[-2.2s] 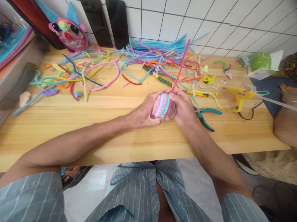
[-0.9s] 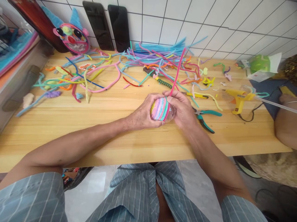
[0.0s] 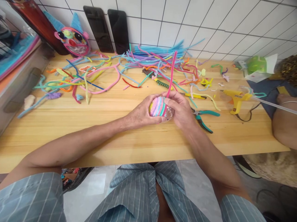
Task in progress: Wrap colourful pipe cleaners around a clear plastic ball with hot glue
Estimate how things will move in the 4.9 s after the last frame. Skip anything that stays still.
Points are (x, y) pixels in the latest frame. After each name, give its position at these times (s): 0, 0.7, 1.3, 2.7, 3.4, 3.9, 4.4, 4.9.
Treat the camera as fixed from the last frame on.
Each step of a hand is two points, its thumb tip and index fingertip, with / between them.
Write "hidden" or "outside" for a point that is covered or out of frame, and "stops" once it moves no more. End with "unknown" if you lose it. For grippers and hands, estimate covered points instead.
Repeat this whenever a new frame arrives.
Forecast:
hot pink pipe cleaner: (168, 94) (169, 94) (169, 94) (169, 99) (169, 100) (167, 102) stops
left hand: (166, 120)/(162, 96) (167, 118)/(162, 97) (165, 121)/(163, 95) (164, 124)/(164, 99) (165, 127)/(165, 98) (163, 120)/(163, 100) (164, 122)/(164, 98) (167, 118)/(164, 96)

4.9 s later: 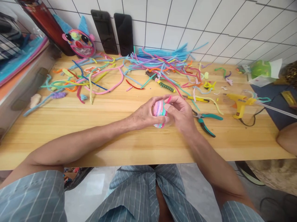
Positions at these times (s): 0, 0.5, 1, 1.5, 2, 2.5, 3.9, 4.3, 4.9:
clear plastic ball with pipe cleaner stripes: (161, 113) (161, 108) (161, 107) (161, 110) (161, 110) (160, 109) (153, 95) (155, 96) (157, 99)
hot pink pipe cleaner: (168, 103) (165, 105) (166, 104) (165, 106) (165, 106) (164, 104) (151, 97) (152, 99) (155, 101)
left hand: (169, 120)/(167, 98) (165, 123)/(166, 94) (166, 120)/(166, 95) (165, 121)/(168, 102) (164, 120)/(168, 103) (166, 116)/(168, 101) (146, 79)/(156, 86) (148, 77)/(157, 86) (151, 85)/(151, 87)
right hand: (163, 104)/(166, 103) (161, 107)/(167, 94) (160, 110)/(164, 95) (161, 110)/(162, 96) (160, 111)/(161, 97) (161, 105)/(162, 97) (158, 105)/(164, 94) (158, 107)/(164, 93) (157, 108)/(162, 92)

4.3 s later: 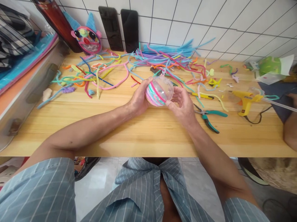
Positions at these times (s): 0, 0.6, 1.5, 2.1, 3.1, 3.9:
clear plastic ball with pipe cleaner stripes: (160, 91) (161, 94) (161, 100) (165, 104) stops
hot pink pipe cleaner: (157, 94) (160, 96) (163, 97) hidden (169, 106) (168, 104)
yellow hot glue gun: (248, 99) (248, 99) (248, 99) (248, 99) (248, 99) (255, 87)
left hand: (154, 72)/(162, 82) (157, 80)/(156, 83) (165, 103)/(164, 91) (170, 111)/(172, 97) (165, 113)/(171, 97) (167, 114)/(170, 97)
right hand: (163, 102)/(169, 89) (162, 103)/(167, 88) (163, 105)/(166, 91) (166, 102)/(167, 92) (242, 120)/(246, 120) (233, 93)/(236, 93)

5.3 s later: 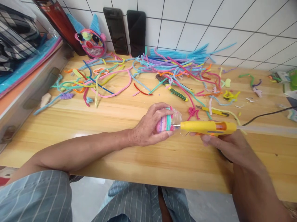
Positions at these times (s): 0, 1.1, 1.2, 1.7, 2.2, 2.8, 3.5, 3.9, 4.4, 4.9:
right hand: (198, 135)/(200, 140) (203, 132)/(203, 136) (201, 133)/(202, 137) (202, 132)/(203, 136) (200, 133)/(202, 137) (202, 131)/(202, 135) (201, 132)/(201, 135) (202, 132)/(202, 135) (200, 133)/(198, 133) (200, 135)/(198, 135)

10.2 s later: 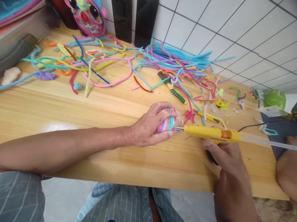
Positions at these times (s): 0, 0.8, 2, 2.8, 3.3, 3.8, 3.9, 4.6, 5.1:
yellow hot glue gun: (212, 134) (211, 132) (211, 134) (211, 134) (211, 134) (220, 128) (246, 124) (260, 134) (266, 138)
left hand: (172, 135)/(180, 117) (172, 135)/(180, 116) (172, 134)/(180, 116) (172, 135)/(180, 117) (172, 134)/(180, 116) (172, 134)/(179, 116) (171, 131)/(178, 115) (171, 127)/(174, 112) (171, 126)/(175, 111)
right hand: (199, 137)/(203, 143) (199, 137)/(202, 144) (199, 140)/(198, 142) (198, 139)/(195, 139) (198, 139)/(195, 139) (208, 133)/(203, 133) (234, 130)/(224, 129) (250, 133)/(246, 134) (227, 142)/(229, 139)

